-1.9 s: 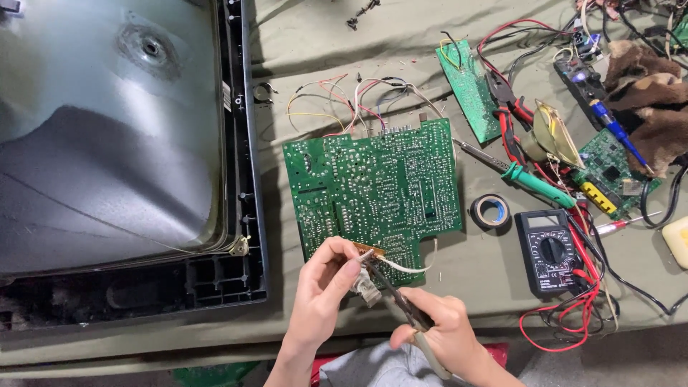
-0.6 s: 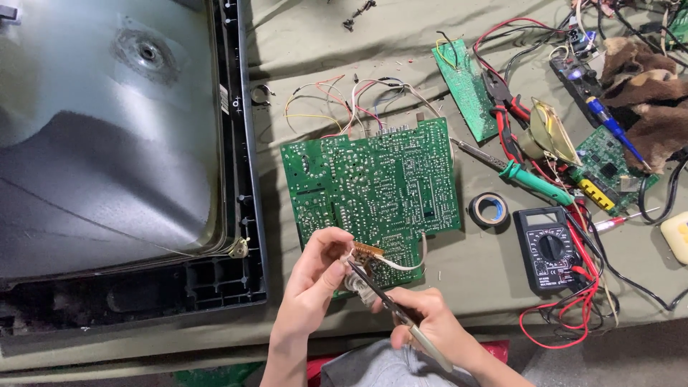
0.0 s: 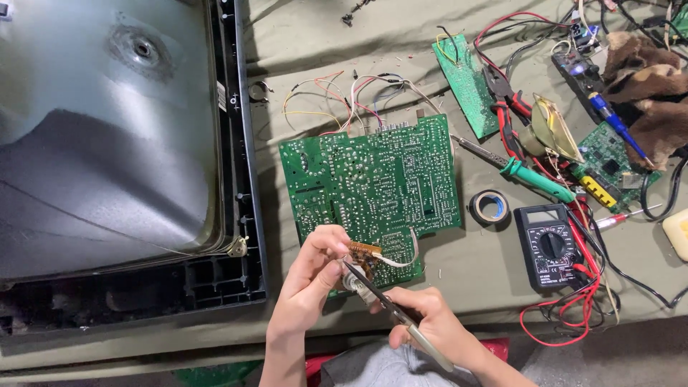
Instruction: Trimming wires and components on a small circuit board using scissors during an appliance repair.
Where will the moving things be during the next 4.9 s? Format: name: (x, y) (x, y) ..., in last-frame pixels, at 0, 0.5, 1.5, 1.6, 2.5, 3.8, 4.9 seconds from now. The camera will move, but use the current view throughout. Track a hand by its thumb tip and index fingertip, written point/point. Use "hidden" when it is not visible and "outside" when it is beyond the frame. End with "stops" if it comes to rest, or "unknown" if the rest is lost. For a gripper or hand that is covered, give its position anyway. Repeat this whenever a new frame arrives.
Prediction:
scissors with gray handles: (394, 311) (390, 313) (383, 307) (383, 308) (396, 301) (393, 310) (414, 315)
small brown circuit board with white socket: (361, 261) (360, 262) (359, 268) (360, 268) (362, 269) (362, 273) (362, 275)
left hand: (337, 261)/(344, 255) (337, 262)/(334, 257) (335, 253)/(328, 254) (334, 251)/(327, 250) (347, 247)/(330, 241) (346, 259)/(340, 260) (362, 266)/(362, 266)
right hand: (380, 338)/(374, 314) (400, 340)/(372, 327) (396, 331)/(366, 326) (394, 326)/(365, 330) (385, 324)/(382, 310) (405, 332)/(384, 333) (433, 336)/(403, 333)

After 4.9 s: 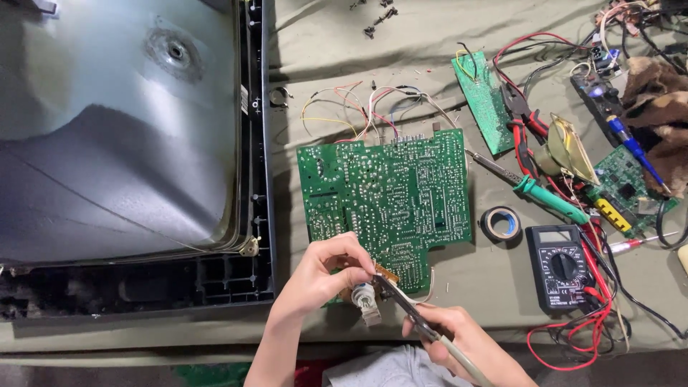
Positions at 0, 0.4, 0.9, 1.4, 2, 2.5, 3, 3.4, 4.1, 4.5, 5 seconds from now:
scissors with gray handles: (421, 325) (421, 320) (414, 319) (417, 322) (414, 328) (411, 328) (413, 330) (410, 330) (400, 331) (398, 325) (417, 318)
small brown circuit board with white socket: (372, 282) (374, 280) (374, 287) (373, 280) (376, 284) (376, 284) (379, 281) (377, 275) stops
left hand: (372, 272)/(372, 272) (373, 271)/(373, 268) (370, 262)/(371, 279) (363, 260)/(378, 259) (371, 265)/(379, 256) (371, 265)/(379, 256) (377, 272)/(374, 274) (389, 279)/(355, 281) (375, 275)/(336, 286) (366, 261)/(324, 280) (352, 258)/(350, 275)
right hand: (440, 346)/(409, 343) (426, 340)/(406, 338) (415, 334)/(395, 332) (434, 345)/(398, 334) (404, 344)/(398, 337) (402, 350)/(398, 336) (389, 345)/(404, 333) (393, 349)/(402, 337) (384, 346)/(383, 339) (394, 340)/(385, 338) (450, 335)/(399, 340)

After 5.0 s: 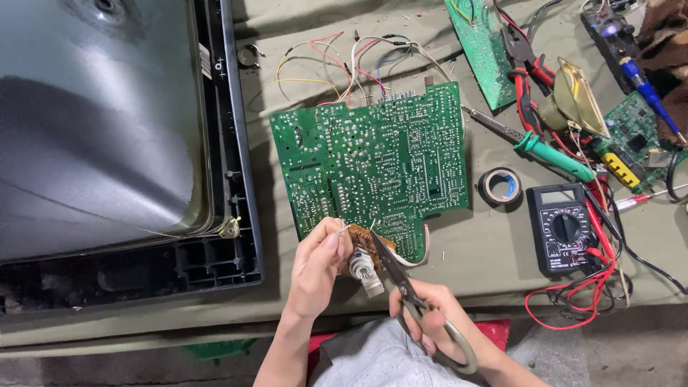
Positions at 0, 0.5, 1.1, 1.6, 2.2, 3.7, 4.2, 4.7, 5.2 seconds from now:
scissors with gray handles: (411, 297) (441, 295) (427, 269) (425, 260) (423, 271) (419, 280) (410, 265) stops
small brown circuit board with white socket: (365, 248) (368, 251) (369, 251) (368, 251) (370, 252) (368, 254) (365, 251) (370, 259) (368, 268)
left hand: (337, 237)/(337, 256) (357, 248)/(354, 269) (369, 265)/(369, 284) (367, 263)/(371, 278) (366, 261)/(373, 273) (363, 263)/(370, 285) (373, 269)/(376, 281) (375, 257)/(373, 264) (368, 279)/(365, 280)
right hand: (445, 318)/(393, 317) (420, 304)/(410, 302) (397, 263)/(386, 258) (393, 263)/(393, 264) (391, 265)/(391, 266) (386, 267)/(387, 256) (382, 260)/(389, 264) (384, 259)/(392, 263) (383, 264)/(389, 269)

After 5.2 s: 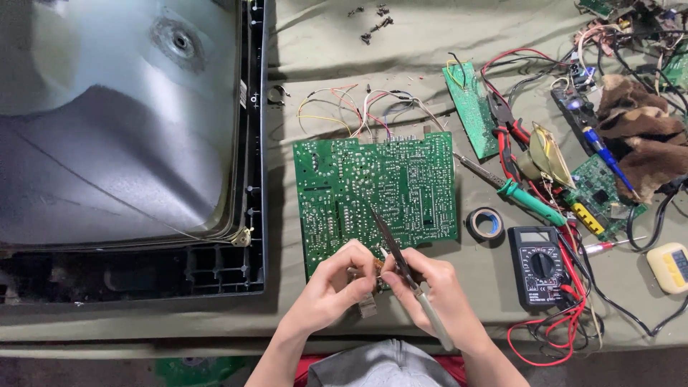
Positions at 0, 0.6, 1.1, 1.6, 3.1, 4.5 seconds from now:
scissors with gray handles: (409, 275) (420, 274) (423, 319) (414, 320) (400, 319) (417, 277)
small brown circuit board with white socket: (373, 273) (378, 273) (372, 274) (374, 275) (369, 268) (365, 259)
left hand: (373, 281)/(369, 285) (375, 272)/(384, 263) (362, 263)/(366, 261) (364, 268)/(366, 265) (383, 277)/(345, 281) (359, 282)/(352, 286)
right hand: (384, 276)/(389, 280) (393, 265)/(395, 267) (407, 331)/(402, 320) (399, 336)/(401, 324) (389, 335)/(387, 335) (390, 276)/(383, 272)

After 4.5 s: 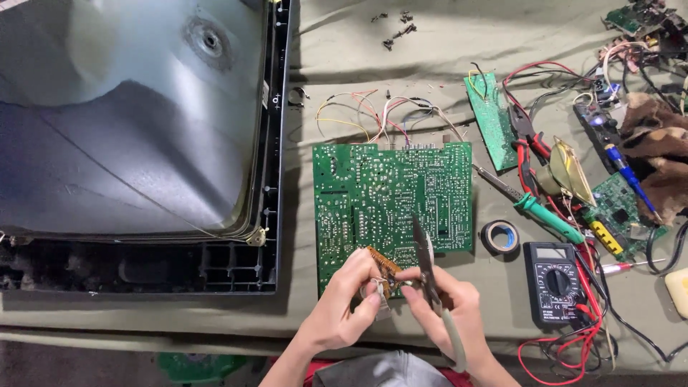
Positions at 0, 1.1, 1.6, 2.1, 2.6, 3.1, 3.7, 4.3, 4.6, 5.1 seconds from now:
scissors with gray handles: (432, 290) (423, 275) (422, 277) (420, 281) (434, 289) (431, 346) (425, 345) (428, 335) (429, 340) (427, 347)
left hand: (375, 292)/(367, 296) (420, 319)/(369, 304) (419, 323)/(371, 303) (407, 301)/(360, 303) (377, 285)/(369, 297) (375, 279)/(374, 294) (386, 286)/(382, 292) (395, 290)/(353, 290) (402, 295)/(371, 291) (412, 308)/(381, 293)
right hand: (405, 287)/(398, 282) (398, 283)/(403, 292) (396, 289)/(400, 298) (393, 285)/(391, 293) (423, 293)/(408, 299) (444, 384)/(420, 358) (402, 371)/(418, 355) (425, 352)/(411, 346) (436, 371)/(411, 344) (423, 379)/(413, 345)

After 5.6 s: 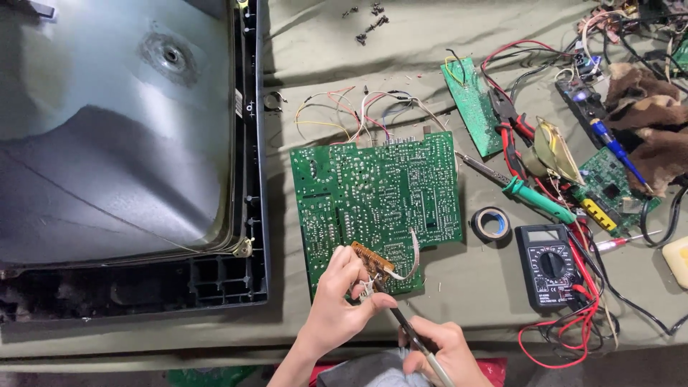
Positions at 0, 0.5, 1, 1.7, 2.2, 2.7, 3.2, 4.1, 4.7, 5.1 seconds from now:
scissors with gray handles: (415, 338) (417, 323) (421, 334) (407, 329) (412, 326) (404, 331) (406, 330) (397, 332) (428, 313) (475, 275)
left hand: (398, 298)/(355, 294) (392, 295)/(346, 291) (350, 268)/(356, 288) (349, 268)/(363, 288) (349, 260)/(364, 280) (347, 265)/(358, 285) (351, 265)/(361, 288) (370, 277)/(342, 288) (374, 274)/(342, 280) (353, 260)/(367, 273)
right hand: (404, 365)/(407, 349) (421, 344)/(400, 338) (453, 354)/(412, 352) (423, 348)/(401, 345) (422, 350)/(401, 338) (396, 357)/(399, 337) (380, 350)/(398, 326) (383, 348)/(390, 344) (423, 329)/(411, 323) (456, 287)/(482, 254)

